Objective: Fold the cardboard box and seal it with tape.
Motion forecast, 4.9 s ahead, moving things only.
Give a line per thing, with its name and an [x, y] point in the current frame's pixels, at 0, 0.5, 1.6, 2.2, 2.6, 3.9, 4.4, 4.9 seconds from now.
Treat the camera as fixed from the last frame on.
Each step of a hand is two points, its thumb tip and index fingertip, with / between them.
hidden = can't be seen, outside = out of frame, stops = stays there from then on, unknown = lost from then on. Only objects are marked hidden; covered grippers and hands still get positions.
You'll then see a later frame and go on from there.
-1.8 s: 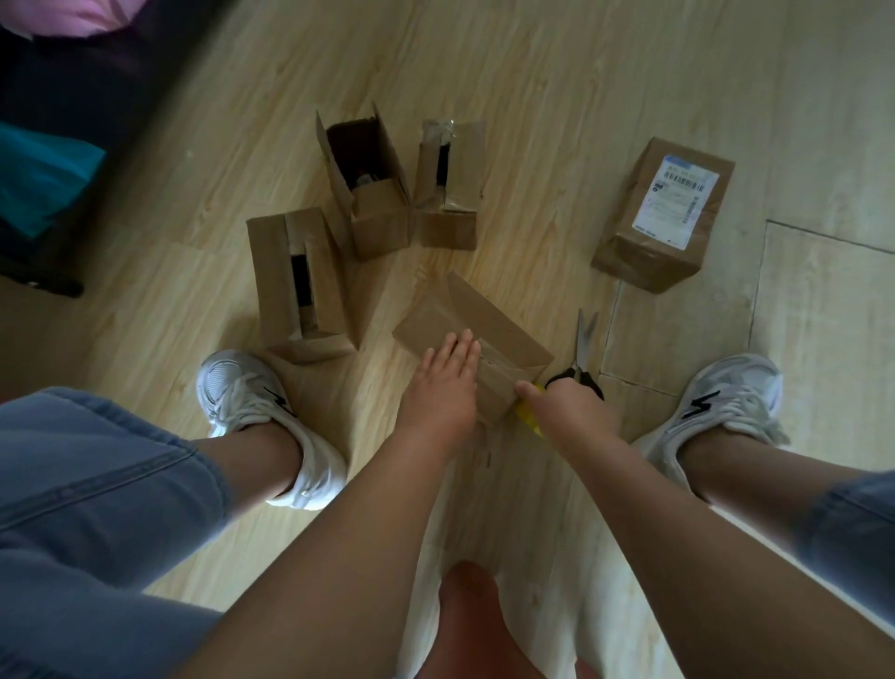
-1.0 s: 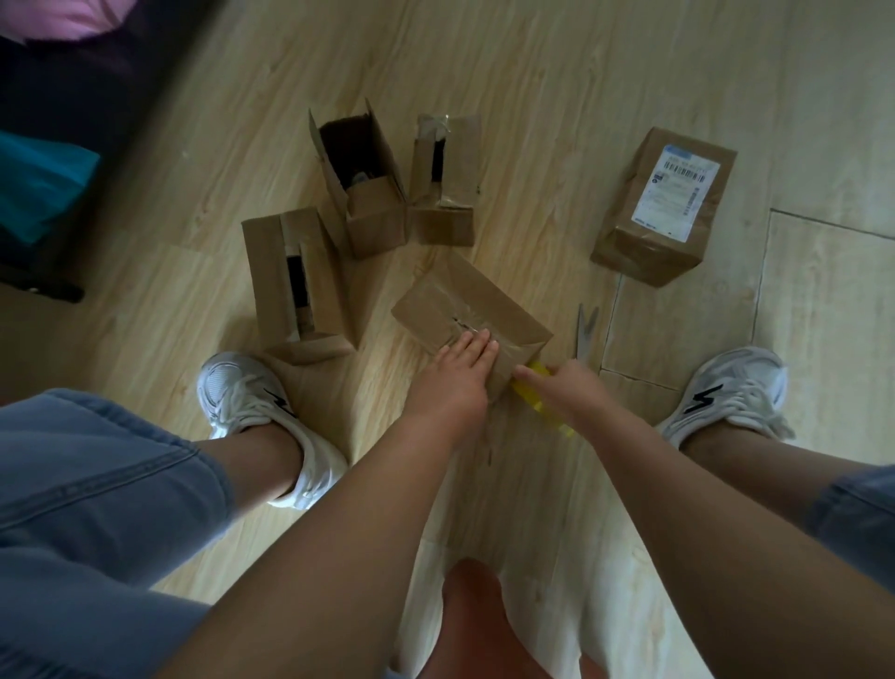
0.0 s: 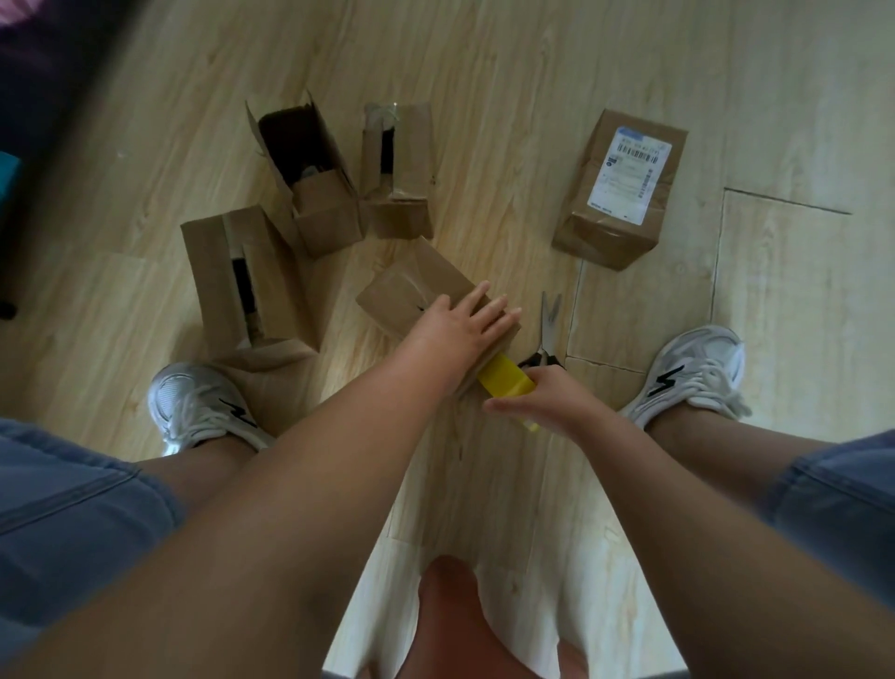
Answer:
cardboard box with red-and-white label: [431, 301] [411, 315] [491, 330] [469, 327] [436, 328] [453, 334] [434, 314] [463, 350]
yellow tape roll: [508, 385] [516, 357] [577, 339] [568, 347] [520, 364] [523, 368] [500, 321] [432, 294]
left hand: [449, 375]/[519, 298] [439, 385]/[473, 267] [502, 396]/[484, 254] [475, 380]/[431, 273] [430, 300]/[398, 279] [497, 384]/[444, 309] [449, 336]/[408, 269] [401, 320]/[388, 291]
right hand: [481, 406]/[501, 405] [508, 347]/[525, 365] [560, 327]/[596, 337] [535, 330]/[566, 339] [490, 339]/[521, 355] [500, 327]/[526, 356] [494, 287]/[503, 301] [415, 269]/[431, 294]

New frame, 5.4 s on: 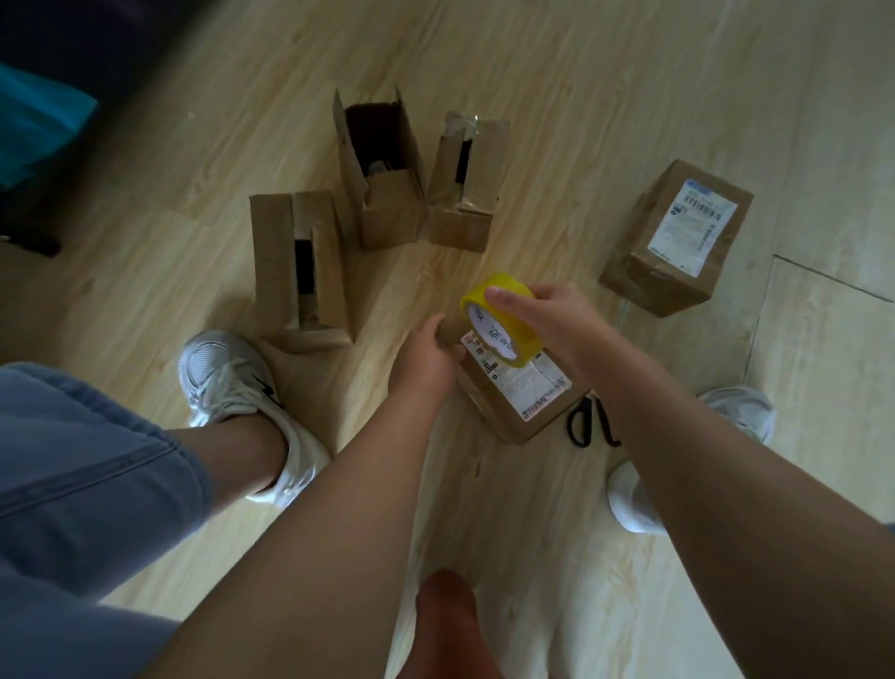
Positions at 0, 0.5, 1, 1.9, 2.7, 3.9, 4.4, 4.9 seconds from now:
cardboard box with red-and-white label: [513, 375] [506, 361] [513, 362] [495, 330] [488, 325] [484, 326] [473, 327] [486, 313]
yellow tape roll: [502, 321] [595, 423] [583, 458] [551, 418] [557, 413] [562, 407] [561, 388] [591, 368]
left hand: [462, 343]/[445, 313] [465, 343]/[444, 312] [465, 341]/[442, 312] [476, 334]/[468, 286] [495, 356]/[494, 308] [516, 402]/[517, 338] [480, 357]/[475, 322] [511, 370]/[489, 308]
right hand: [485, 289]/[496, 318] [565, 366]/[605, 412] [560, 401]/[596, 441] [531, 362]/[562, 400] [536, 372]/[560, 409] [550, 387]/[553, 395] [554, 345]/[565, 379] [582, 307]/[585, 342]

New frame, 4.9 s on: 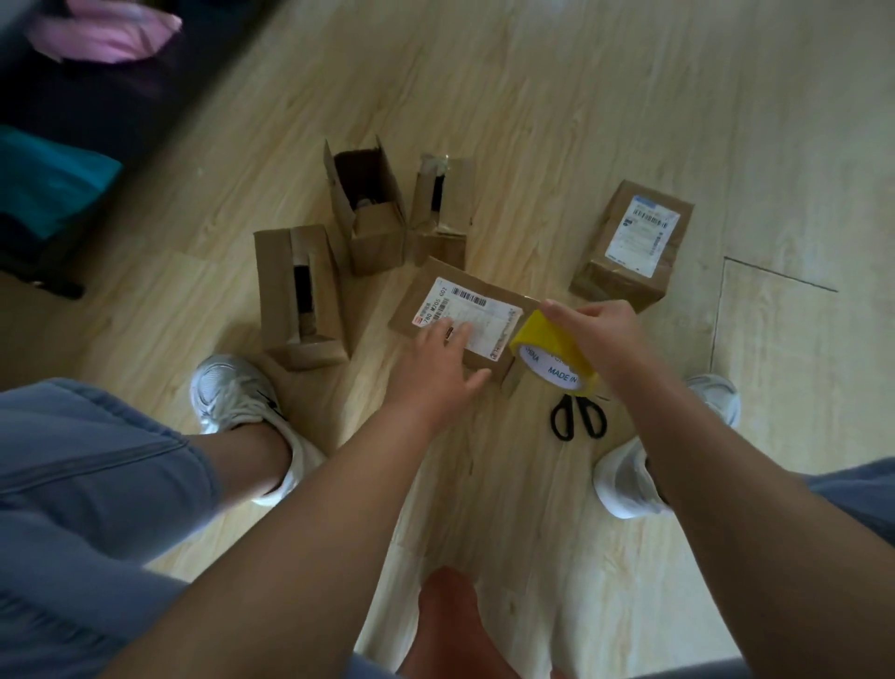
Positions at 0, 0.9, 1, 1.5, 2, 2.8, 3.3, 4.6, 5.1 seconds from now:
yellow tape roll: [554, 351] [452, 276] [450, 275] [511, 314] [536, 369] [520, 355] [530, 345] [518, 311] [518, 311]
black-handled scissors: [576, 403] [576, 403] [576, 403] [576, 403] [576, 403] [576, 403] [576, 403] [576, 403] [574, 373]
left hand: [488, 363]/[466, 312] [432, 314]/[423, 289] [447, 321]/[429, 294] [440, 322]/[426, 295] [441, 318]/[429, 293] [468, 333]/[463, 281] [478, 337]/[464, 288] [482, 326]/[478, 299] [480, 326]/[476, 298]
right hand: [540, 298]/[548, 331] [437, 229]/[449, 262] [431, 228]/[449, 263] [473, 260]/[524, 279] [511, 316]/[547, 350] [508, 320]/[525, 343] [526, 330]/[534, 338] [581, 386]/[586, 386] [572, 412]/[575, 422]

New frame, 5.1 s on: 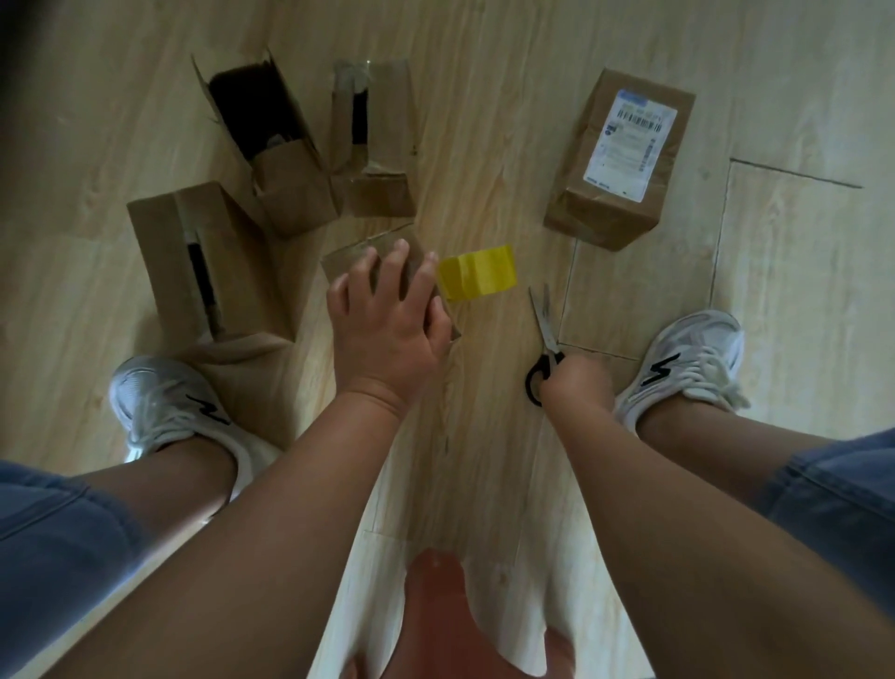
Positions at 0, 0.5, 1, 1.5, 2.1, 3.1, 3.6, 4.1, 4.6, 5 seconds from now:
cardboard box with red-and-white label: [392, 287] [393, 298] [392, 328] [383, 333] stops
yellow tape roll: [477, 273] [477, 273] [477, 273] [477, 273] [473, 273] [478, 251] [477, 259] [478, 261] [512, 277] [526, 263]
black-handled scissors: [547, 349] [539, 328] [559, 438] [491, 433] [478, 388] [536, 383] [541, 354] [547, 390] stops
left hand: [429, 299]/[421, 261] [431, 301]/[422, 261] [428, 296]/[423, 243] [418, 304]/[385, 240] [455, 235]/[447, 214] [474, 239]/[469, 226] [474, 246]/[470, 234] [471, 253]/[475, 240] [498, 279]/[506, 261] [462, 254]/[442, 204]
right hand: [554, 372]/[559, 381] [526, 356]/[538, 358] [521, 349]/[515, 398] [464, 356]/[476, 403] [445, 332]/[471, 373] [503, 380]/[547, 396] [537, 363]/[554, 377] [555, 339]/[556, 317] [517, 311]/[520, 249] [514, 307]/[539, 262]

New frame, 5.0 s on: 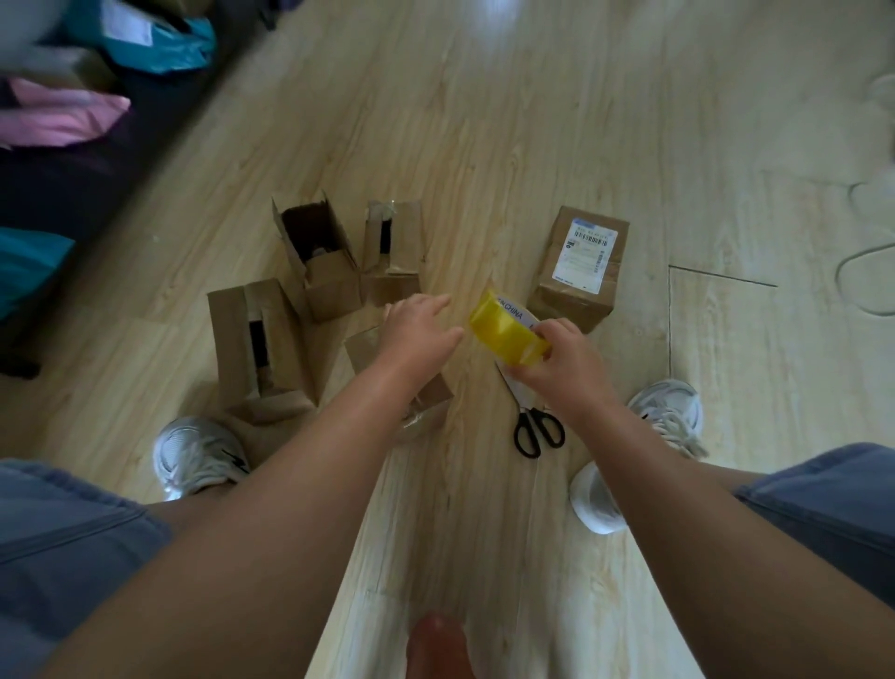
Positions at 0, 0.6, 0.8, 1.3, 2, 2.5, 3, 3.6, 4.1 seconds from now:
cardboard box with red-and-white label: [400, 385] [400, 385] [400, 385] [400, 385] [405, 371] [406, 373] [405, 379] [398, 381] [428, 354]
yellow tape roll: [508, 329] [496, 340] [493, 348] [498, 360] [539, 383] [523, 388] [533, 391] stops
left hand: [461, 324]/[446, 291] [462, 321]/[469, 323] [460, 321]/[464, 327] [466, 321]/[471, 322] [406, 318]/[404, 301] [395, 326]/[381, 287] [390, 365]/[353, 332] [390, 359]/[350, 358] [381, 312]/[408, 315]
right hand: [501, 364]/[519, 331] [481, 369]/[505, 352] [476, 370]/[502, 367] [490, 387]/[504, 379] [536, 397]/[545, 404] [524, 383]/[512, 388] [424, 362]/[427, 350] [426, 360]/[435, 362] [438, 282]/[464, 330]

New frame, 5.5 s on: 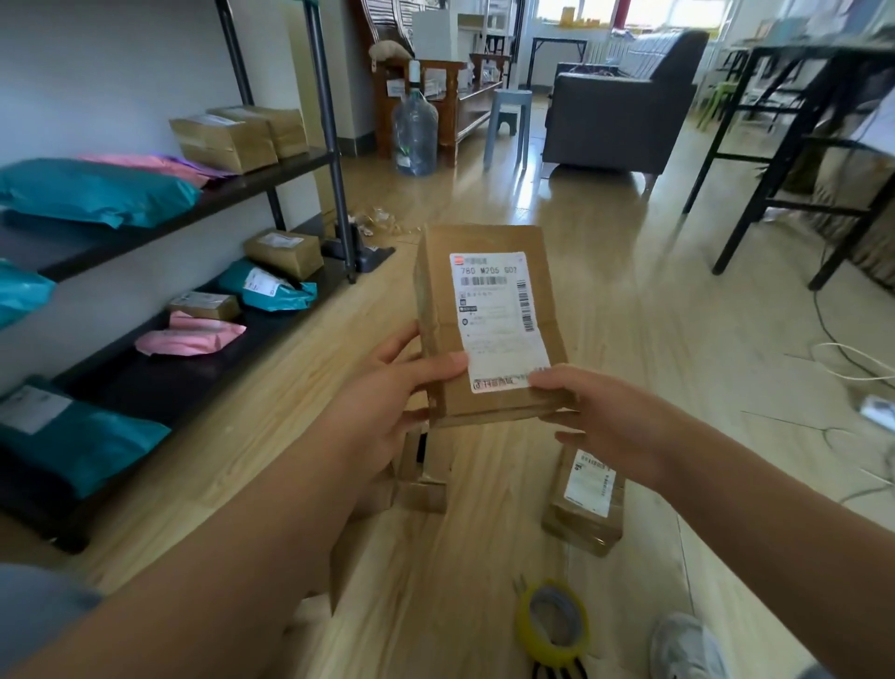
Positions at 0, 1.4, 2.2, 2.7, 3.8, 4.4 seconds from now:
cardboard box with red-and-white label: [489, 323] [505, 382] [476, 350] [487, 370] [471, 340] [504, 373]
left hand: [471, 367]/[443, 319] [491, 357]/[454, 361] [440, 368]/[451, 363] [443, 373]/[432, 357] [406, 348]/[420, 349] [413, 407]/[424, 367]
right hand: [522, 383]/[510, 379] [552, 382]/[522, 413] [552, 359]/[526, 388] [527, 383]/[516, 358] [531, 383]/[520, 357] [545, 402]/[583, 355]

